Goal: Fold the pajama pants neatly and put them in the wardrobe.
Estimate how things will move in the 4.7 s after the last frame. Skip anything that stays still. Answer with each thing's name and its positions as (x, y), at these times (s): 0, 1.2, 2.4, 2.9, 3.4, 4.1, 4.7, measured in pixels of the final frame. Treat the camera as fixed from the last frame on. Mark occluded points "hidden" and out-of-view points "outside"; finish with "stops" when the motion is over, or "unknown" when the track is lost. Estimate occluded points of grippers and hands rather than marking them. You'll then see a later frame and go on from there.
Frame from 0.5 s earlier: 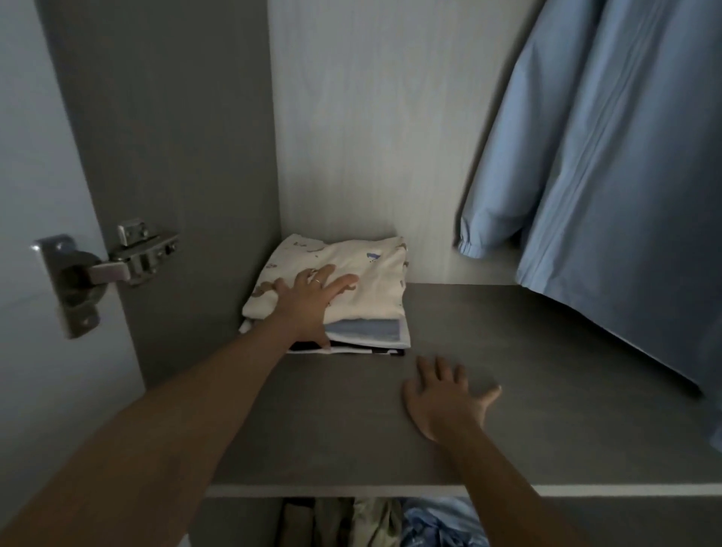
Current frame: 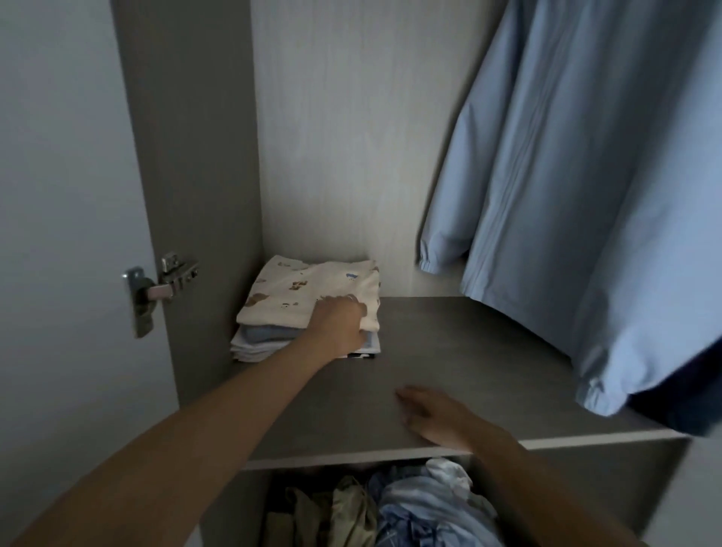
wardrobe door with long black handle (right-hinged): (694, 502) outside outside outside hidden hidden hidden
wardrobe door with long black handle (left-hinged): (73, 271) (73, 271) (73, 271) (73, 271) (131, 413) (185, 453) (313, 299)

